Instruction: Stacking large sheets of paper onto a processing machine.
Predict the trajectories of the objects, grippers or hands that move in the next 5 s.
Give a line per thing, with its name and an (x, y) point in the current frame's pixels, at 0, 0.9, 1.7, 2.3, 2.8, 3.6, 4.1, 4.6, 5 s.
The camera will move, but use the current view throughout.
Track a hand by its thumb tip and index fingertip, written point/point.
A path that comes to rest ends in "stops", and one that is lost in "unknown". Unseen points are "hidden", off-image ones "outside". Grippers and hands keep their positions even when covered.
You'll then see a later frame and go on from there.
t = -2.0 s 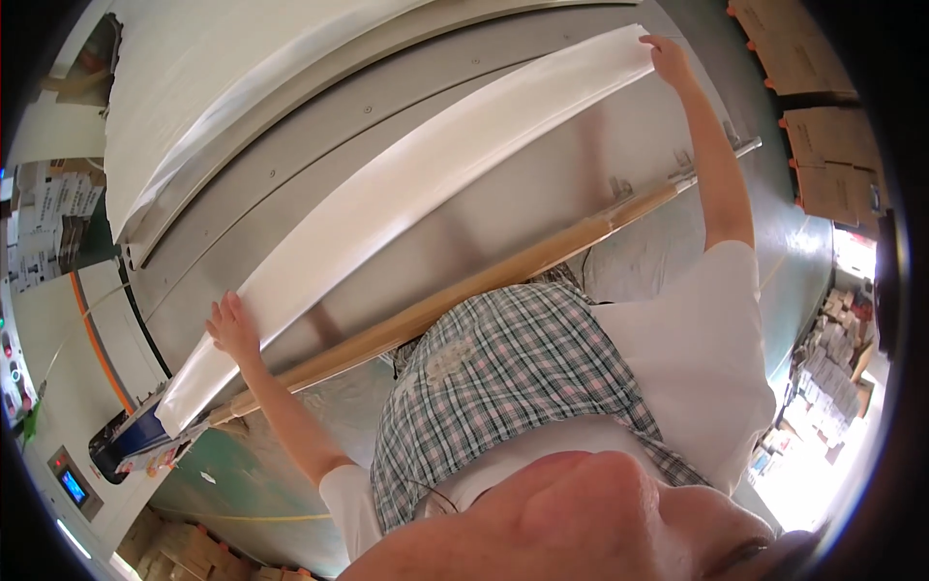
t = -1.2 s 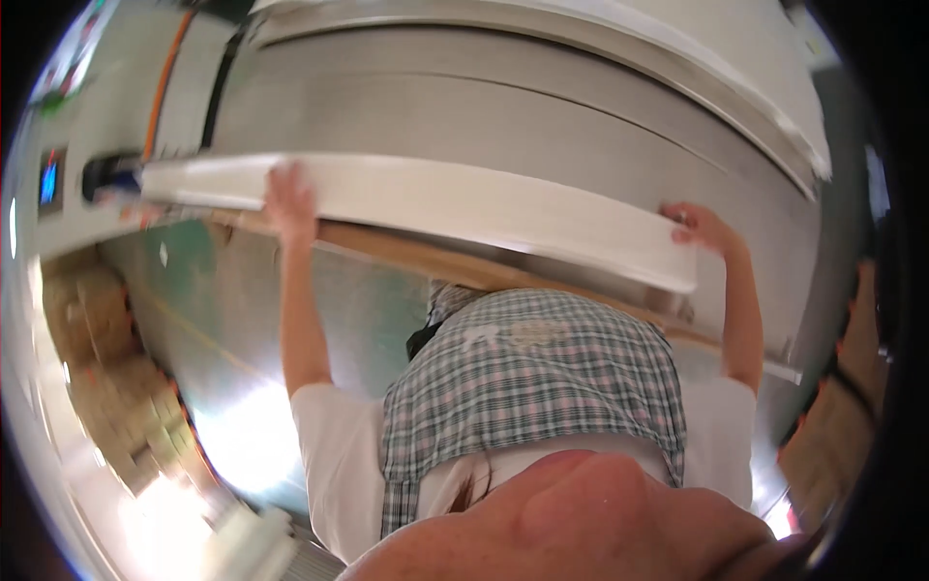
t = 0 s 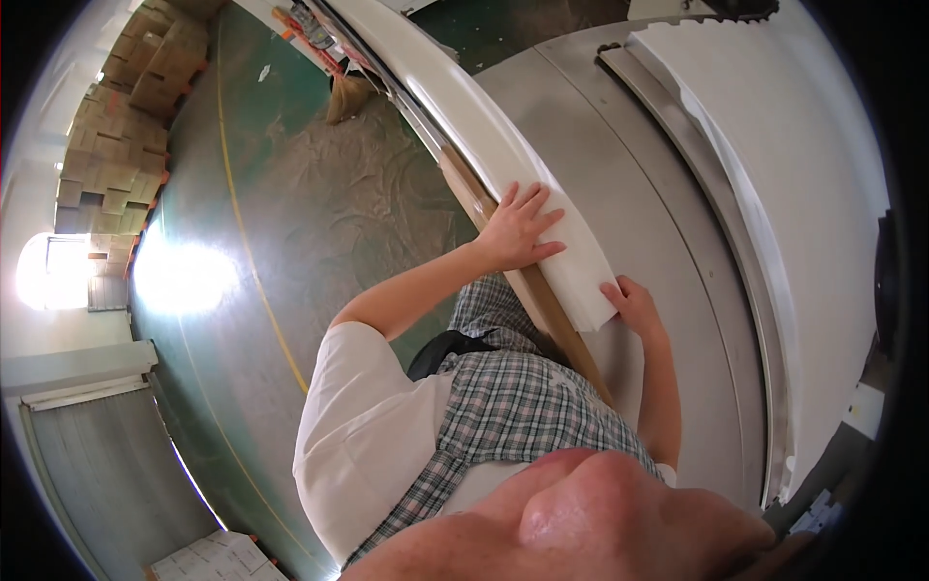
long white paper stack: (486, 138) (435, 87) outside outside outside outside hidden hidden hidden
long white paper stack: hidden hidden hidden (739, 177) (744, 190) (760, 238) (775, 295) (770, 314) (788, 336)
left hand: (559, 246)/(560, 212) (500, 165)/(505, 134) (630, 37)/(627, 36) (634, 27)/(638, 33) (682, 79)/(670, 72) (679, 142)/(704, 118) (632, 100)/(659, 79) (599, 74)/(630, 62) (621, 56)/(644, 37)
right hand: (605, 287)/(611, 293) (531, 210)/(547, 198) (676, 264)/(679, 268) (675, 271)/(678, 272) (677, 270)/(680, 272) (737, 165)/(748, 171) (784, 389)/(803, 370) (777, 462)/(796, 450) (789, 477)/(807, 474)

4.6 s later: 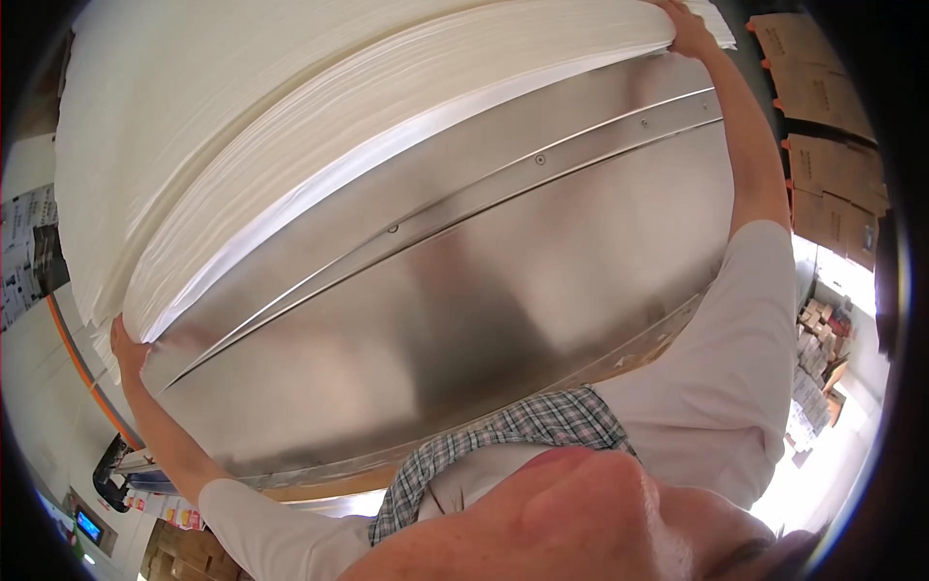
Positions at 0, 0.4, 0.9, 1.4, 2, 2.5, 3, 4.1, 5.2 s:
long white paper stack: (363, 109) (391, 94) (426, 353) (456, 399) (420, 329) (383, 397) (323, 408) (274, 419) (309, 411)
left hand: (144, 344)/(121, 311) (120, 339)/(93, 326) (181, 442)/(157, 434) (246, 470)/(228, 456) (210, 406)/(216, 390) (336, 451)/(329, 444) (230, 441)/(220, 437) (182, 436)/(178, 427) (181, 423)/(176, 421)
right hand: (664, 50)/(655, 5) (698, 38)/(708, 1) (759, 167)/(764, 142) (726, 249)/(729, 225) (735, 168)/(709, 153) (571, 287)/(557, 265) (293, 423)/(271, 422) (234, 432)/(222, 429) (268, 440)/(251, 447)

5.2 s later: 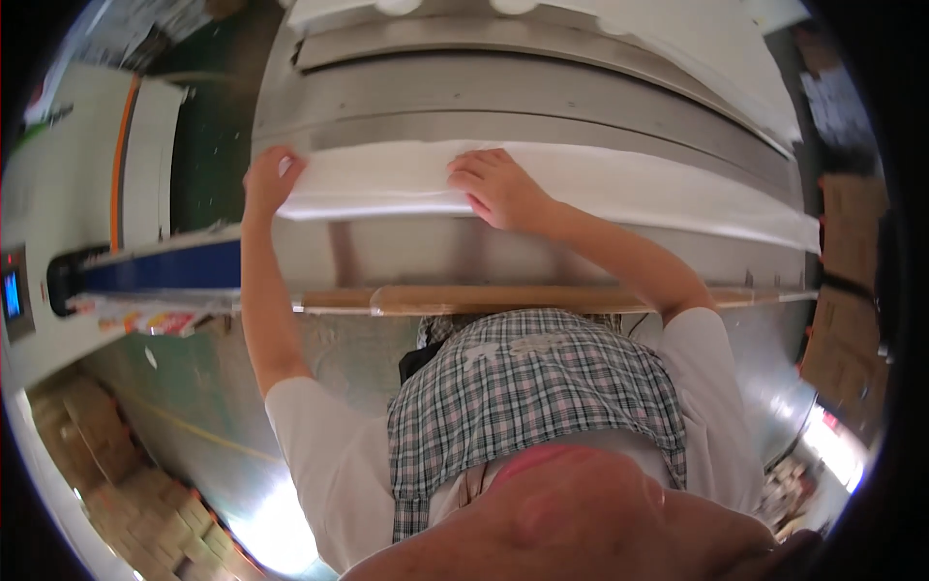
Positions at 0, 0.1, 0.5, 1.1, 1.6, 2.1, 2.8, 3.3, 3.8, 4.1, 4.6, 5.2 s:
long white paper stack: (559, 182) (578, 182) (611, 215) (719, 199) (728, 199) (608, 189) (718, 214) (673, 309) (437, 317) (264, 297) (110, 177) (110, 177)
left hand: (300, 164)/(293, 161) (303, 138)/(293, 137) (307, 199)/(304, 198) (420, 181)/(396, 177) (420, 183)/(396, 181) (432, 182)/(407, 180) (409, 211)/(383, 198) (479, 244)/(459, 229) (512, 261)/(497, 241) (485, 269)/(483, 252) (302, 36)/(299, 35) (292, 18)/(296, 19)
right hand: (473, 197)/(458, 185) (497, 192)/(484, 179) (630, 206)/(626, 189) (762, 200)/(759, 182) (772, 203)/(772, 195) (803, 212)/(801, 213) (760, 181)/(754, 178) (719, 238)/(703, 220) (571, 234)/(557, 219) (552, 165)/(550, 161) (576, 149)/(579, 151) (577, 152)/(582, 156)

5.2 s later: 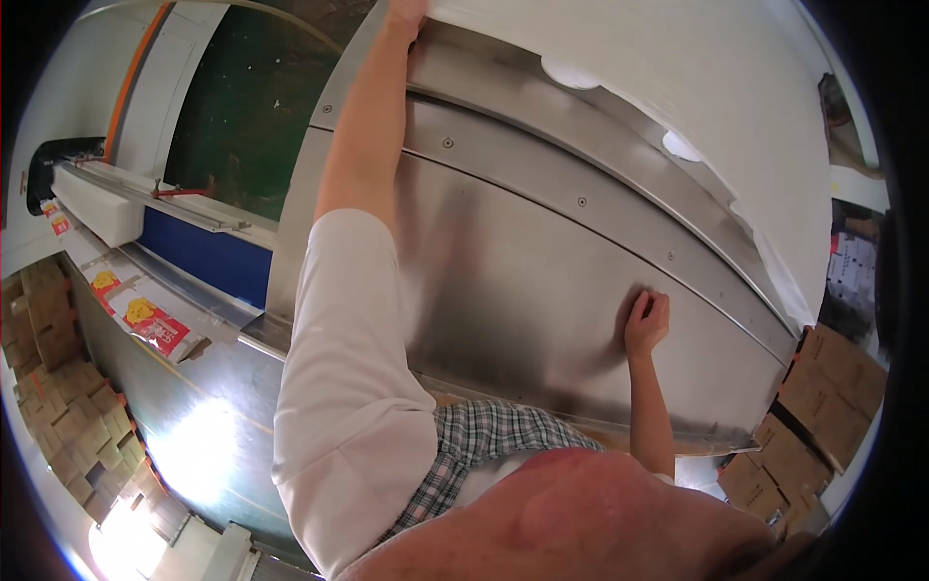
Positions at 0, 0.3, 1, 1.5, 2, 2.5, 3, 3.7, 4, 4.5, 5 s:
long white paper stack: (660, 90) (648, 80) (671, 121) (668, 123) (703, 158) (696, 175) (756, 236) (647, 392) (655, 384) (660, 339) (690, 362)
left hand: outside outside (559, 110)/(573, 55) (545, 99)/(560, 42) (506, 97)/(518, 47) (474, 102)/(482, 42) (455, 32)/outside (365, 343)/(359, 302) (364, 342)/(367, 273) (465, 234)/(479, 207) (661, 393)/(679, 379)
right hand: (646, 293)/(648, 298) (647, 291)/(649, 296) (604, 74)/(601, 60) (743, 176)/(744, 173) (785, 291)/(794, 250) (800, 300)/(810, 286) (834, 351)/(843, 344) (744, 424)/(758, 411) (755, 425)/(763, 407) (766, 382)/(765, 373) (708, 361)/(714, 349)

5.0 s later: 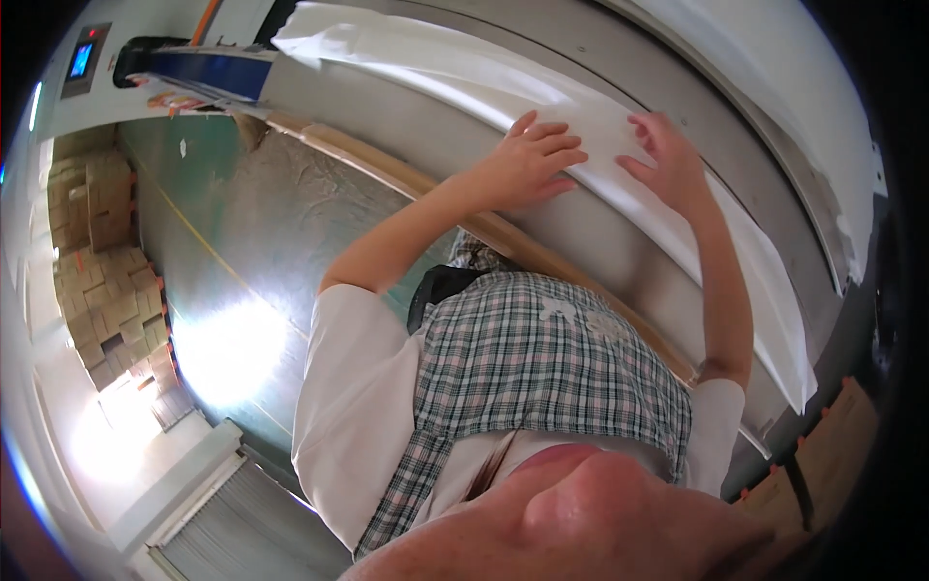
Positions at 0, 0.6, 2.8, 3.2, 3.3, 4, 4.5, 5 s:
long white paper stack: (598, 138) (513, 85) (623, 181) (457, 138) (439, 142) (305, 107) (281, 97) (277, 85)
left hand: (565, 183)/(583, 157) (318, 38)/(308, 29) (347, 63)/(339, 51) (337, 102)/(334, 89) (347, 103)/(340, 92) (351, 115)/(341, 101) (228, 67)/(223, 61) (205, 69)/(198, 74)
right hand: (635, 152)/(636, 128) (566, 133)/(555, 120) (780, 284)/(778, 278) (680, 259)/(677, 232) (647, 237)/(645, 217) (510, 190)/(510, 150) (649, 281)/(638, 241) (706, 344)/(707, 319)

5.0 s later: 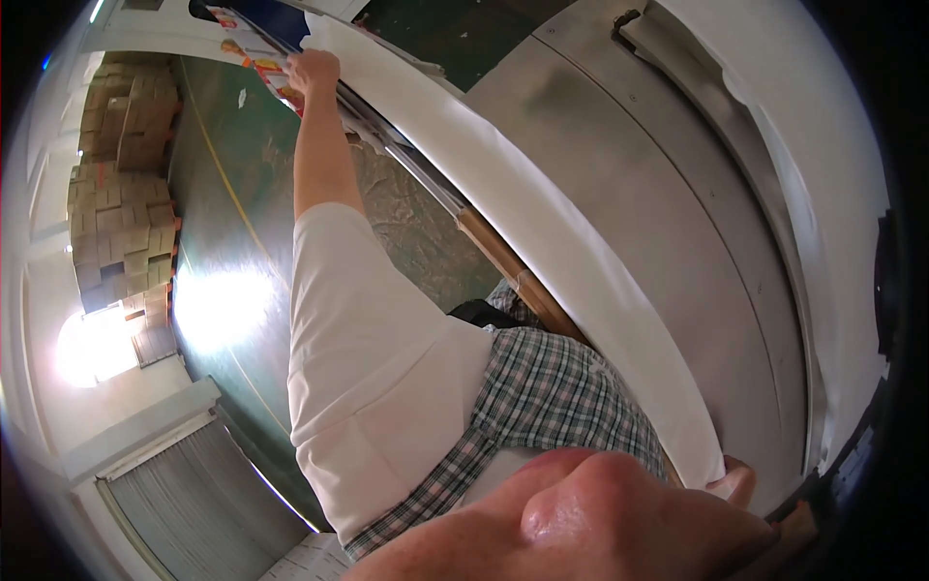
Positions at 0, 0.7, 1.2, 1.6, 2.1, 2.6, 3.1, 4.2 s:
long white paper stack: (530, 218) (513, 196) (489, 203) (427, 143) (421, 129) (344, 80) stops
thin white wrapping sheet: hidden hidden hidden hidden hidden (793, 206) (787, 189) (777, 190)
left hand: (332, 51)/(317, 53) (394, 37)/(378, 25) (514, 149)/(502, 120) (560, 202)/(553, 160) (505, 149)/(499, 119) (617, 149)/(615, 141) (695, 47)/(691, 51) outside
right hand: (711, 483)/(717, 464) (703, 467)/(710, 437) (655, 369)/(654, 340) (576, 256)/(576, 240) (576, 258)/(575, 239) (717, 268)/(721, 268) (711, 277)/(713, 283) (711, 276)/(713, 281)

